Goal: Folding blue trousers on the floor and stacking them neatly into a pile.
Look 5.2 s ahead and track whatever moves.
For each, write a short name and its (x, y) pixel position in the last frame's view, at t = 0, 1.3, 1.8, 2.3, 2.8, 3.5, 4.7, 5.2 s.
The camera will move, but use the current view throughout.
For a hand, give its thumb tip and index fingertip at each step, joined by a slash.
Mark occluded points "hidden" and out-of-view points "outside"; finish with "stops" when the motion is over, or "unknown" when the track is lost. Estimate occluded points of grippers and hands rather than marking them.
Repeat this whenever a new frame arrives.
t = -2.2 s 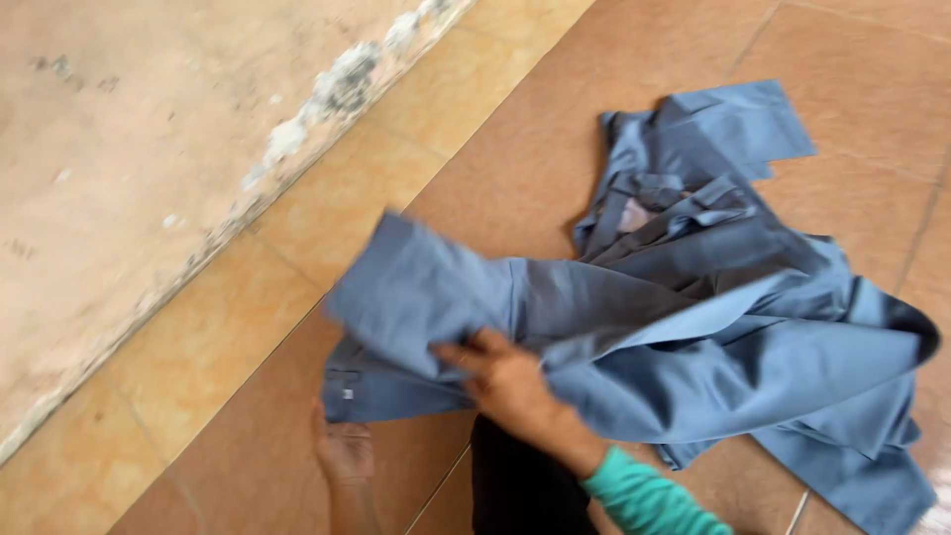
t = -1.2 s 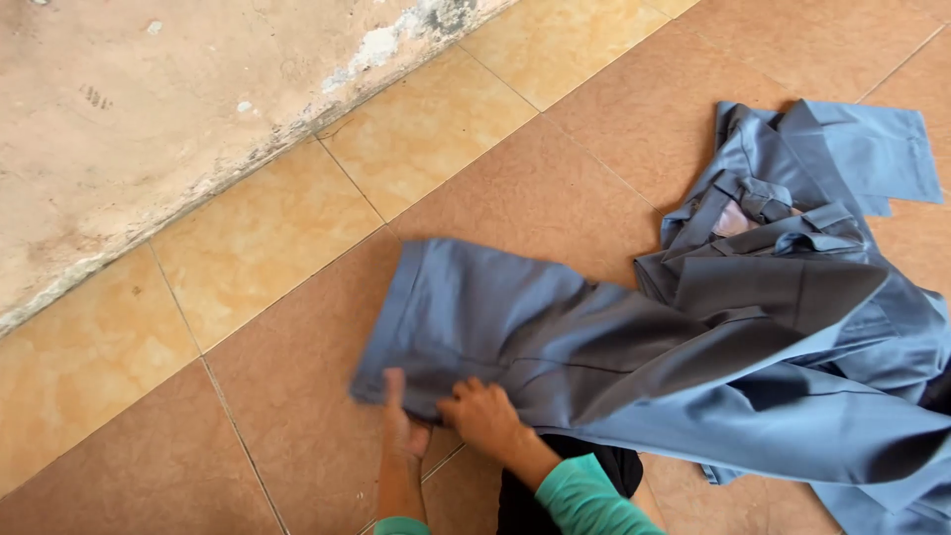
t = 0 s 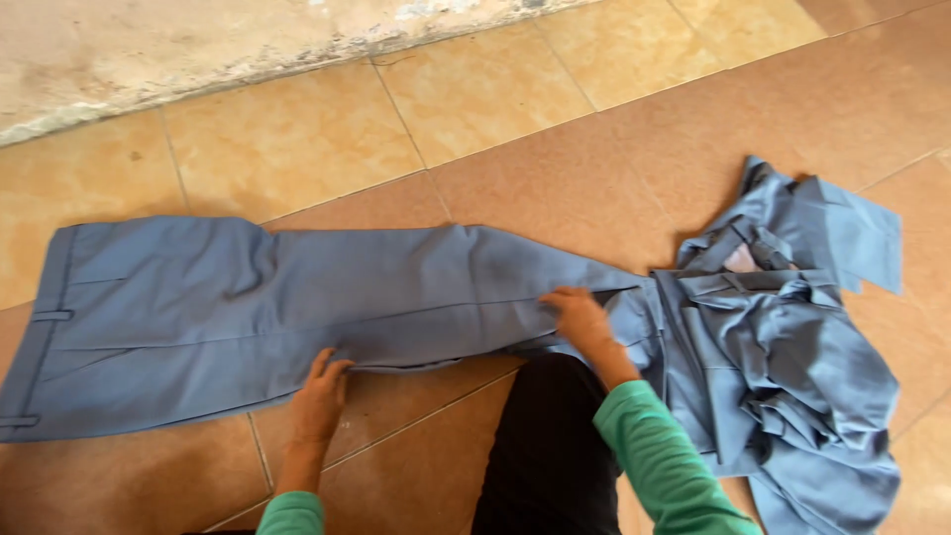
blue trousers: (327, 305) (351, 274) (357, 318) (362, 311) (369, 307) (379, 314) (342, 316) (378, 315)
left hand: (344, 379)/(348, 363) (264, 316)/(263, 299) (374, 402)/(379, 380) (430, 377)/(429, 360) (422, 381)/(421, 372) (427, 377)/(429, 369) (451, 374)/(453, 351) (459, 395)/(421, 352)
right hand: (562, 318)/(541, 301) (715, 231)/(711, 205) (702, 319)/(694, 300) (677, 286)/(689, 288) (685, 315)/(708, 312) (700, 290)/(716, 278) (510, 277)/(525, 256) (571, 273)/(569, 246)

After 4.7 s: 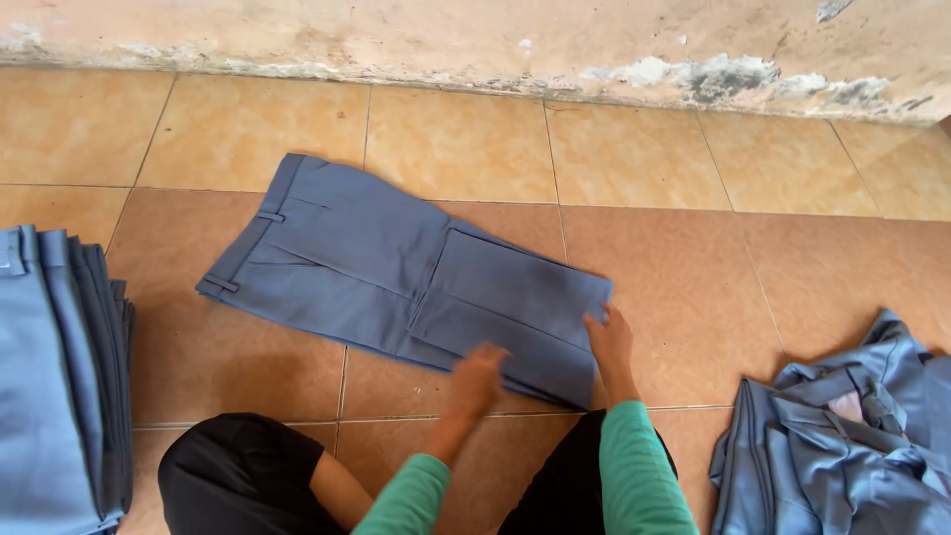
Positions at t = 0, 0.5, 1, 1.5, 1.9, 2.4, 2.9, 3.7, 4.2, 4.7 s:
blue trousers: (423, 290) (461, 297) (475, 331) (471, 335) (441, 321) (477, 347) (465, 374) (481, 362) (385, 350) (130, 317)
left hand: (496, 378)/(506, 358) (497, 399)/(480, 347) (497, 447)/(495, 448) (393, 356)/(390, 357) (524, 256)/(511, 241) (389, 361)/(361, 341) (397, 356)/(373, 347) (429, 358)/(392, 329) unknown
right hand: (581, 317)/(601, 305) (650, 326)/(655, 303) (435, 328)/(453, 296) (460, 441)/(460, 383) (512, 416)/(511, 382) (529, 413)/(554, 393) (540, 367)/(557, 358) (540, 368)/(566, 360) unknown

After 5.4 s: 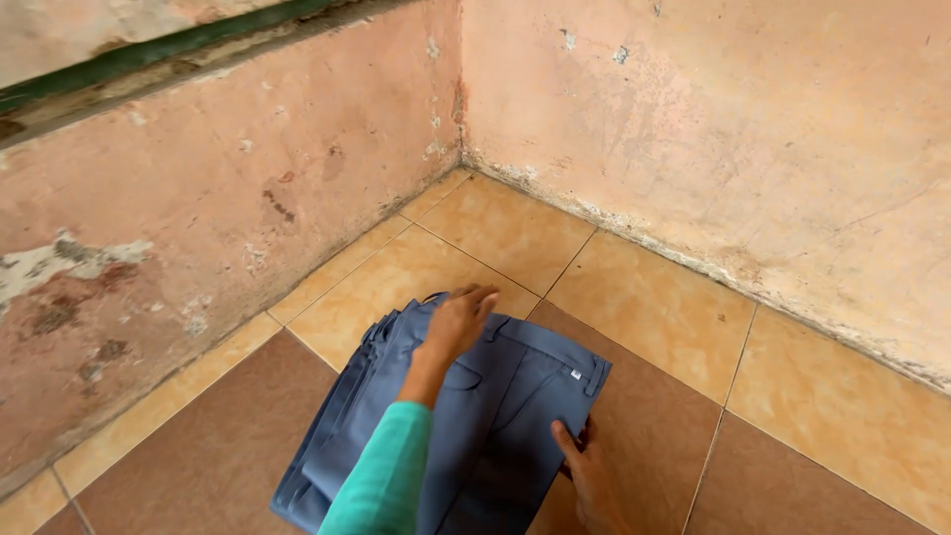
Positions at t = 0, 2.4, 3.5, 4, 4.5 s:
blue trousers: (483, 424) outside hidden hidden hidden
stack of folded blue trousers: (334, 438) outside hidden hidden hidden
left hand: (491, 300)/(489, 292) outside unknown
right hand: (554, 426)/(561, 411) outside outside outside outside

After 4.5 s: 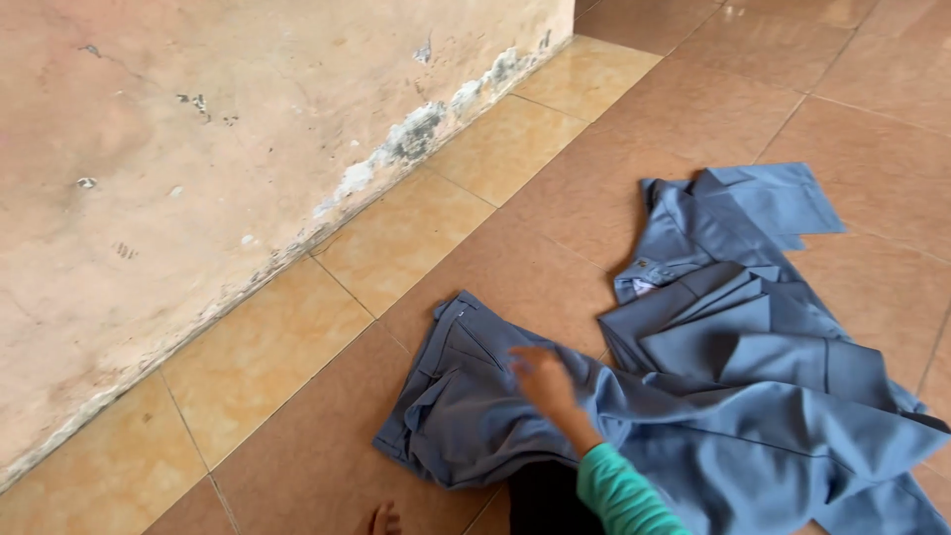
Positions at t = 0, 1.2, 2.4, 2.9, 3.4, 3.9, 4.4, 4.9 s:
blue trousers: (654, 431) (558, 419) (333, 463) (315, 507) outside outside outside outside
left hand: (382, 502)/(392, 498) (427, 384)/(402, 369) outside outside outside outside outside outside
right hand: (516, 368)/(511, 352) (563, 393)/(570, 368) (563, 381)/(542, 374) (465, 457)/(457, 427) (408, 529)/(401, 526) (493, 354)/(498, 342) (539, 336)/(542, 326) (547, 326)/(550, 316)

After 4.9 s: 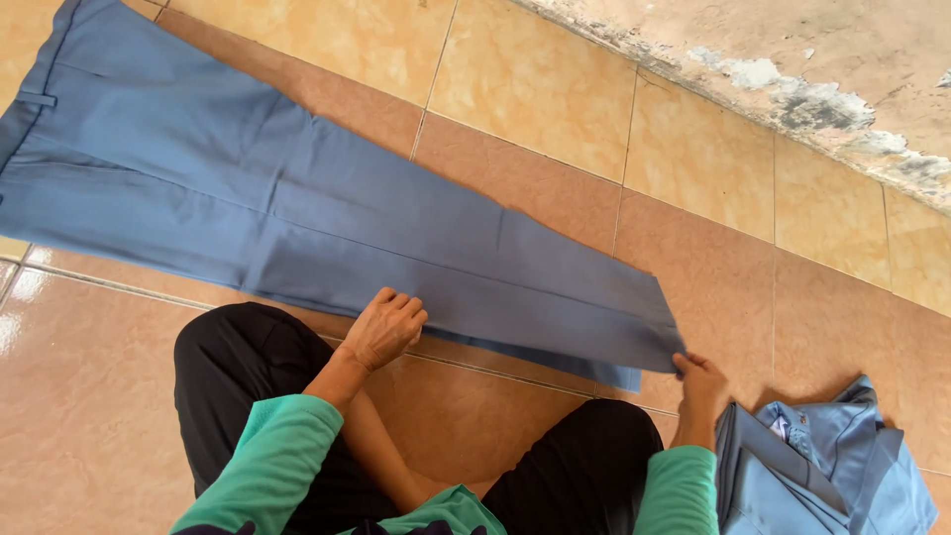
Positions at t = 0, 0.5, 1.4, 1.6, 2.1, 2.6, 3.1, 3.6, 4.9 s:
blue trousers: (319, 215) (312, 212) (377, 258) (376, 257) (457, 259) (467, 280) (454, 288) (443, 263) (416, 239)
left hand: (413, 324)/(409, 321) (434, 341)/(447, 308) (535, 423)/(537, 406) (447, 334)/(444, 320) (497, 373)/(476, 306) (350, 280)/(347, 280) (387, 303)/(383, 289) (471, 144)/(471, 116) (370, 217)/(368, 185)
right hand: (674, 356)/(684, 354) (622, 356)/(641, 360) (509, 287)/(513, 264) (558, 317)/(580, 310) (680, 311)/(678, 304) (437, 290)/(452, 267) (461, 386)/(473, 338) (527, 321)/(526, 306) (391, 195)/(399, 171)

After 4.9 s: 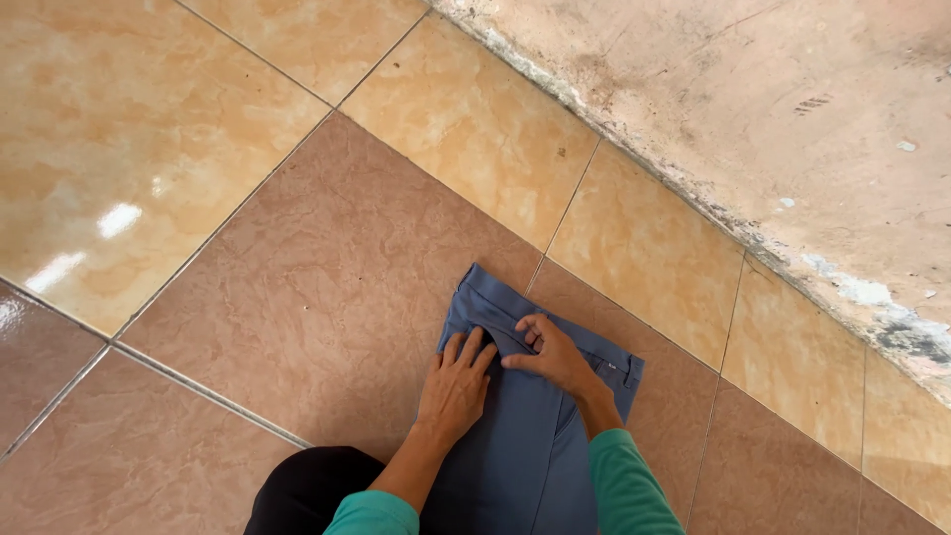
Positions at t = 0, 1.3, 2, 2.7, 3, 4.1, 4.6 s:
blue trousers: (528, 416) (528, 425) (513, 403) (516, 429) (476, 432) outside hidden
left hand: (484, 378)/(490, 346) (514, 365)/(513, 327) (464, 393)/(453, 354) (428, 419)/(409, 409) (395, 340)/(381, 311) (174, 368)/(172, 364) unknown
right hand: (511, 361)/(520, 332) (581, 374)/(601, 351) (556, 462)/(584, 439) (559, 498)/(581, 486) (535, 459)/(544, 434) unknown

